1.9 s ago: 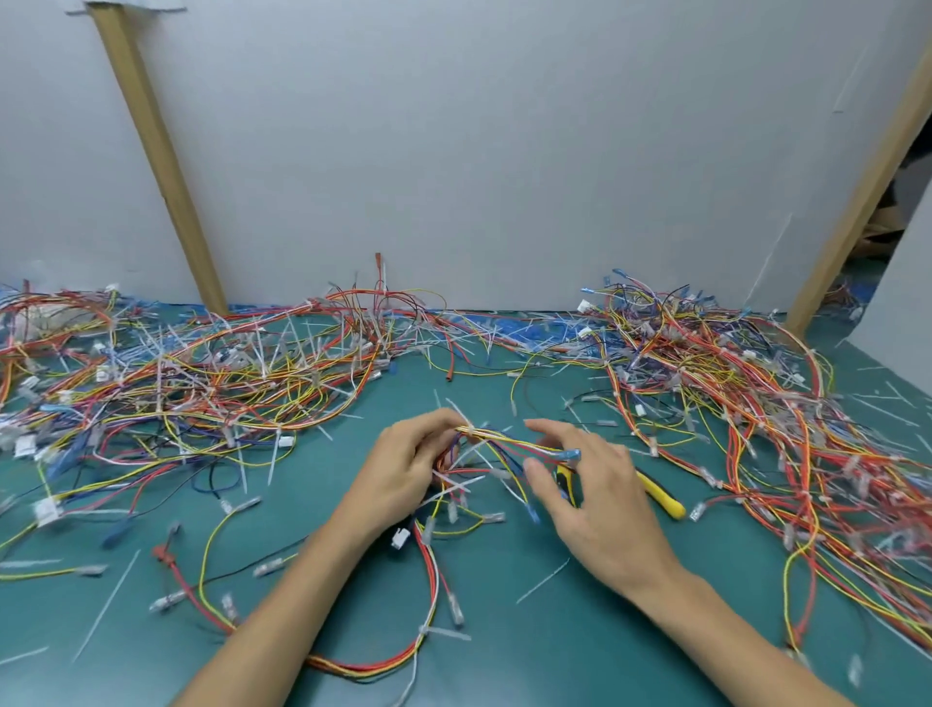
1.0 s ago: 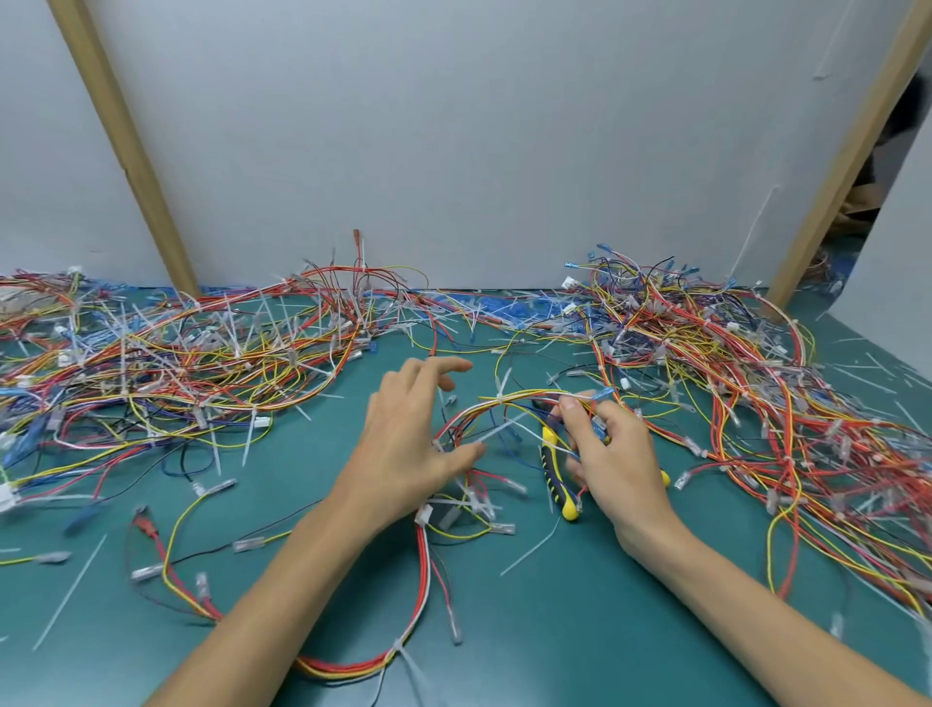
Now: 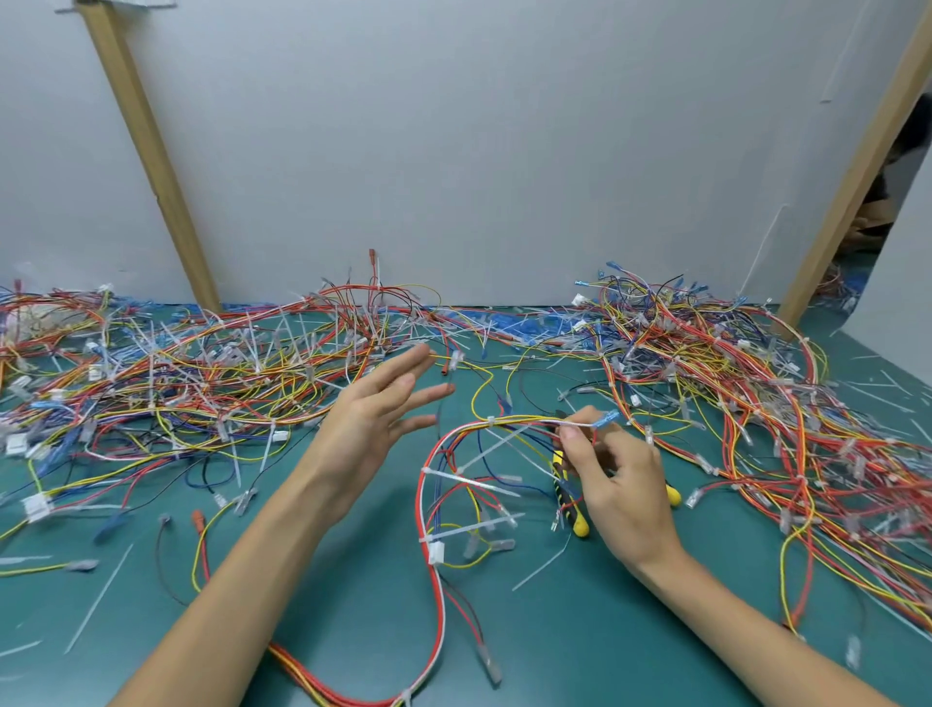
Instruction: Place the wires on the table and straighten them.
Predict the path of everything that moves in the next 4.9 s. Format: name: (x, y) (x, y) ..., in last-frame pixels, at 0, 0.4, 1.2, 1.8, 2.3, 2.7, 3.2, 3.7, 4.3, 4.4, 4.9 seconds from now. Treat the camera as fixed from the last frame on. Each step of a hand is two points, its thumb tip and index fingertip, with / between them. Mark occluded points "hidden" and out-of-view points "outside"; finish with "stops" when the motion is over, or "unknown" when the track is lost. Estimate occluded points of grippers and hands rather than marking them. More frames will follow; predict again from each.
multicolored zip-tied wire harness: (427, 503) (439, 504) (456, 376) (430, 394) (443, 423) (462, 455) (463, 440) (449, 422) (454, 413) (451, 411) (463, 410)
short yellow wire with clear connectors: hidden hidden hidden hidden hidden hidden hidden hidden (562, 521) (620, 539) (770, 599)
left hand: (414, 379)/(426, 349) (451, 403)/(444, 360) (456, 442)/(469, 453) (389, 460)/(404, 453) (414, 382)/(444, 357) (501, 413)/(507, 419) (480, 401)/(484, 429) (459, 372)/(474, 394) (464, 375)/(480, 401) (451, 369)/(468, 394) (461, 412)/(483, 388)
right hand: (569, 426)/(559, 447) (574, 414)/(564, 441) (615, 397)/(605, 427) (590, 405)/(574, 431) (573, 413)/(562, 438) (563, 415)/(549, 433) (585, 410)/(575, 410) (568, 416)/(527, 404) (570, 401)/(557, 420) (573, 398)/(560, 411) (663, 362)/(649, 342)

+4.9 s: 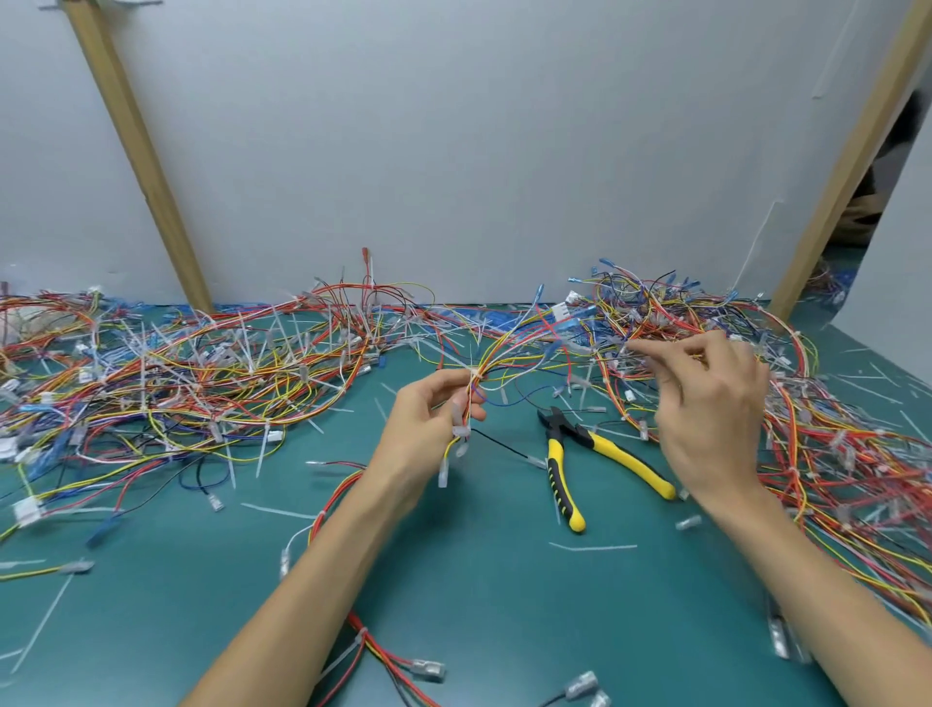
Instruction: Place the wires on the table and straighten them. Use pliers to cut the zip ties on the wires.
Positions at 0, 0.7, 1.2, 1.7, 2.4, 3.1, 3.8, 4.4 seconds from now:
multicolored zip-tied wire harness: (459, 408) (464, 407) (447, 400) (422, 401) (438, 420) (430, 453) stops
yellow and black cutting pliers: (585, 456) (585, 456) (585, 456) (576, 453) (611, 397) (569, 432) (567, 434) (564, 445)
short yellow wire with clear connectors: (765, 590) hidden hidden hidden (776, 639) hidden hidden hidden
left hand: (457, 410)/(478, 385) (463, 392)/(481, 375) (435, 382)/(452, 362) (404, 378)/(423, 360) (433, 390)/(440, 381) (498, 414)/(482, 406) (494, 417)/(482, 407) (494, 424)/(486, 410)
right hand: (657, 358)/(643, 338) (537, 431)/(540, 435) (535, 433)/(541, 449) (557, 482)/(596, 437) (597, 428)/(615, 390) (571, 460)/(585, 417) (574, 459)/(580, 423) (560, 457)/(591, 459)

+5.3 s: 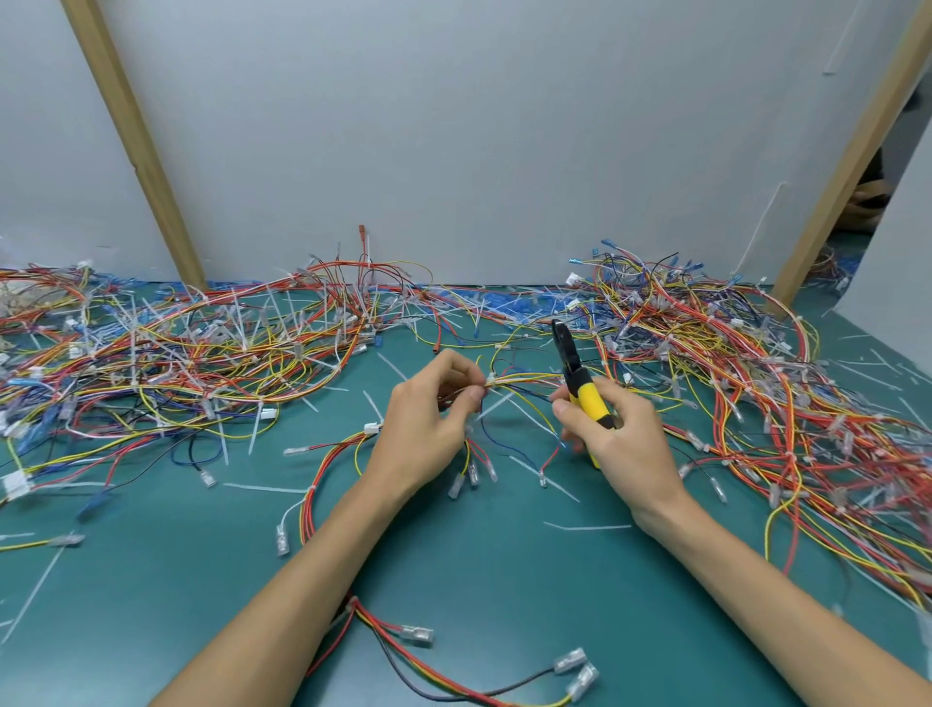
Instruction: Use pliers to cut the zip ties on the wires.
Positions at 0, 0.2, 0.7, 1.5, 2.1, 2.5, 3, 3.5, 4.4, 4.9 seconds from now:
multicolored zip-tied wire harness: (459, 415) (460, 415) (480, 420) (472, 406) (457, 403) (446, 409) (431, 390) (454, 418) (461, 431) (461, 432)
yellow and black cutting pliers: (585, 391) (587, 390) (587, 404) (615, 396) (607, 400) (592, 401) (574, 401) (550, 421) (542, 430) (547, 435)
left hand: (477, 390)/(481, 387) (510, 404)/(506, 400) (527, 409)/(523, 401) (476, 404)/(483, 396) (487, 390)/(482, 400) (471, 371)/(477, 385) (452, 374)/(452, 380) (480, 394)/(480, 396) (475, 400)/(477, 404) (479, 415)/(482, 417)
right hand: (554, 402)/(552, 402) (556, 400)/(549, 405) (548, 402)/(529, 380) (585, 389)/(554, 364) (578, 393)/(547, 374) (560, 406)/(540, 394) (575, 429)/(579, 395) (555, 453)/(559, 408) (515, 448)/(563, 443) (527, 441)/(582, 462)

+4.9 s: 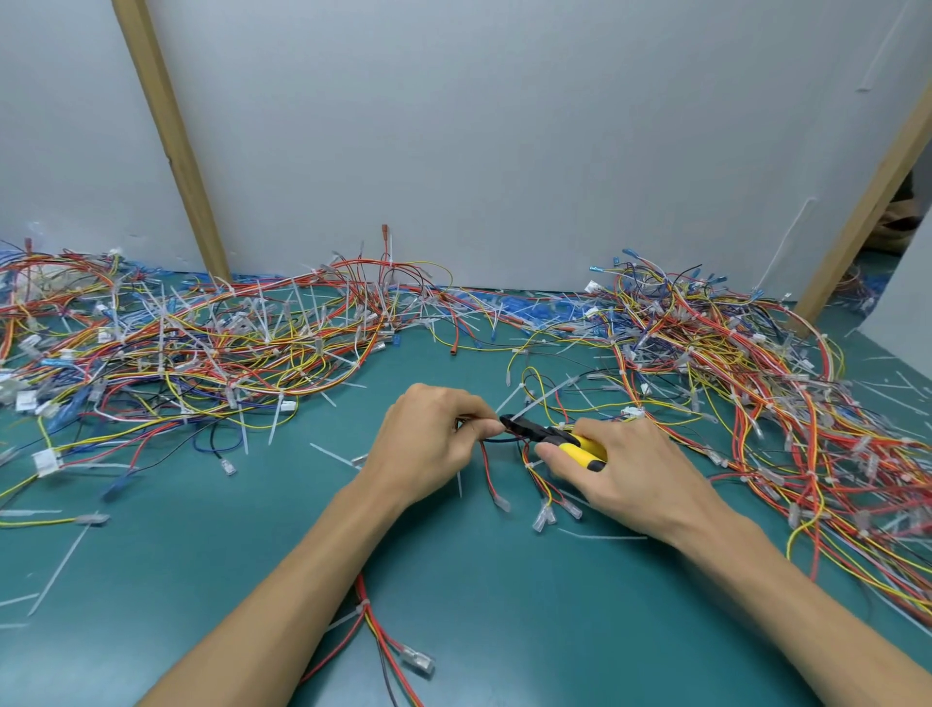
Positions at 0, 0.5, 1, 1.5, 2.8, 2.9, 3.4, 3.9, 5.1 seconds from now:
multicolored zip-tied wire harness: (478, 434) (478, 434) (473, 400) (477, 397) (497, 403) (497, 402) (494, 398) (482, 409) (486, 382)
yellow and black cutting pliers: (565, 442) (572, 441) (609, 400) (599, 410) (624, 399) (625, 398) (627, 398) (624, 404) (672, 395)
left hand: (496, 418)/(499, 420) (500, 419)/(501, 423) (478, 380)/(476, 397) (482, 376)/(488, 390) (492, 409)/(503, 414) (493, 398)/(505, 412) (498, 383)/(502, 397) (495, 383)/(491, 412) (440, 447)/(446, 446)
right hand: (545, 447)/(599, 470) (549, 441)/(602, 472) (577, 401)/(608, 428) (572, 424)/(558, 419) (597, 405)/(568, 408) (598, 405)/(569, 409) (602, 399)/(571, 404) (597, 409)/(571, 417) (643, 382)/(617, 372)

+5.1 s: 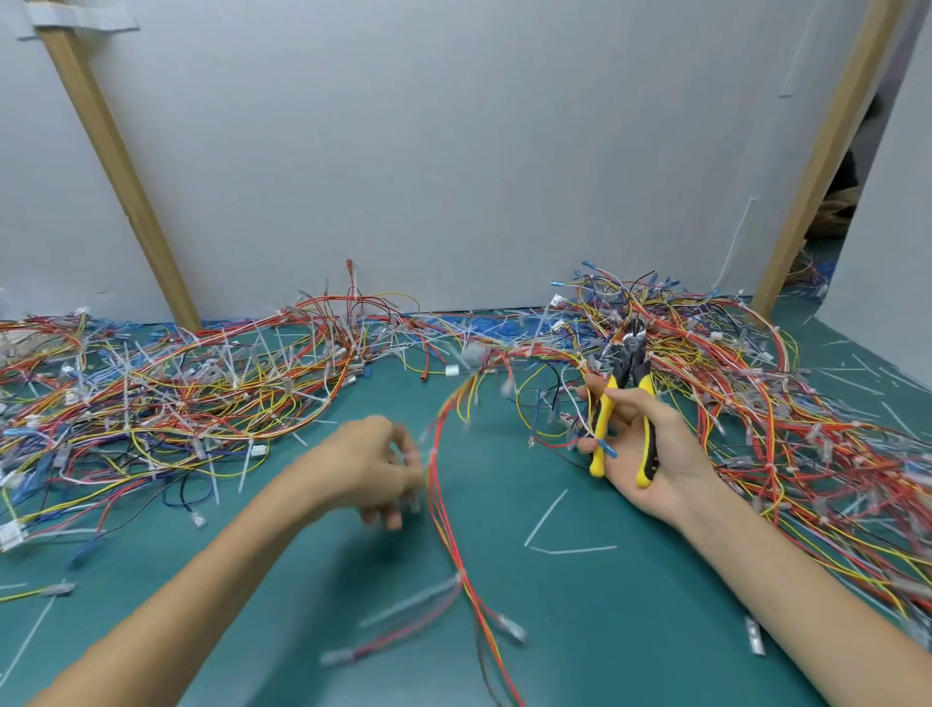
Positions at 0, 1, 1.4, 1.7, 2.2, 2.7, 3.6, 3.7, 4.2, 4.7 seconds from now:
multicolored zip-tied wire harness: (449, 408) (438, 329) (463, 379) (438, 438) (431, 451) (444, 460) stops
yellow and black cutting pliers: (628, 404) (620, 403) (605, 411) (583, 426) (578, 434) (540, 450) (546, 462) (547, 461) (534, 463) (526, 468)
left hand: (408, 478)/(415, 476) (321, 376)/(319, 330) (487, 408)/(476, 374) (459, 427)/(453, 439) (457, 440)/(457, 464) (465, 446)/(456, 466) (472, 449)/(465, 458) (472, 450)/(465, 459) (458, 445)/(453, 464) (450, 434)/(456, 465)
right hand: (599, 394)/(576, 386) (591, 399)/(564, 397) (575, 418)/(547, 421) (555, 436)/(533, 446) (544, 458)/(560, 462) (553, 471)/(554, 430) (544, 482)/(558, 452) (545, 480)/(557, 453) (507, 485)/(537, 451) (501, 480)/(556, 473)

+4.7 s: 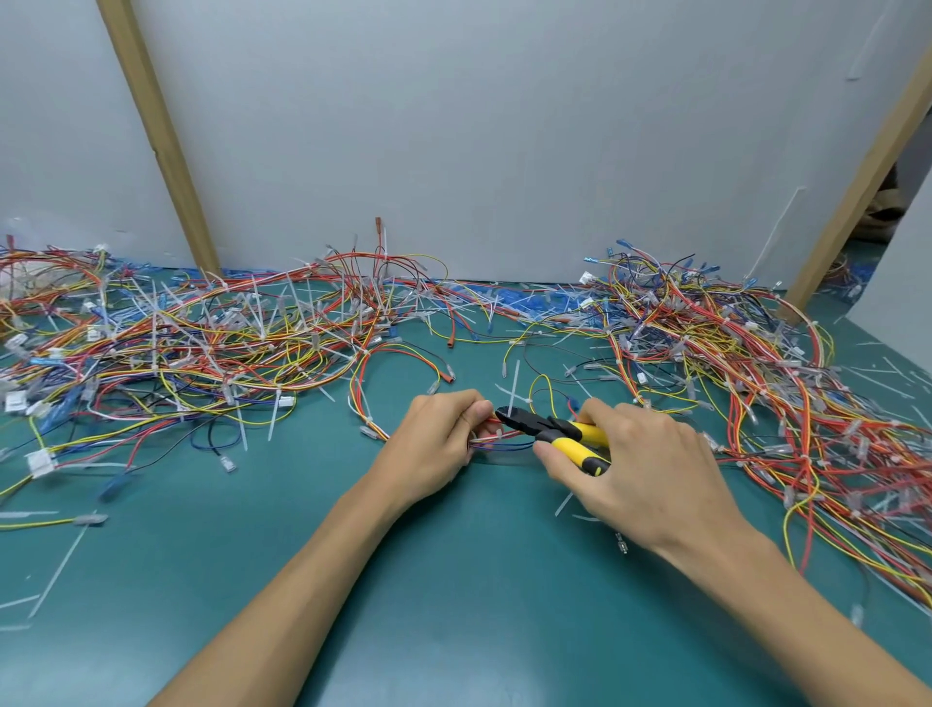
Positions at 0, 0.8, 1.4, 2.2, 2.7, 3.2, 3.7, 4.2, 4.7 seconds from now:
multicolored zip-tied wire harness: (473, 430) (477, 436) (498, 437) (522, 400) (526, 420) (525, 429) (525, 429) (524, 431) (532, 435)
yellow and black cutting pliers: (565, 439) (569, 447) (576, 421) (644, 381) (640, 385) (623, 398) (595, 414) (599, 412) (602, 409)
left hand: (484, 400)/(488, 432) (489, 403)/(491, 439) (517, 408)/(515, 442) (506, 404)/(511, 408) (531, 421)/(526, 446) (523, 418)/(516, 425) (532, 416)/(519, 427) (524, 411)/(525, 441) (538, 416)/(532, 444)
right hand: (541, 448)/(593, 446) (545, 441)/(607, 478) (545, 436)/(582, 442) (598, 390)/(614, 405) (597, 399)/(613, 407) (589, 397)/(611, 417) (559, 434)/(576, 434) stops

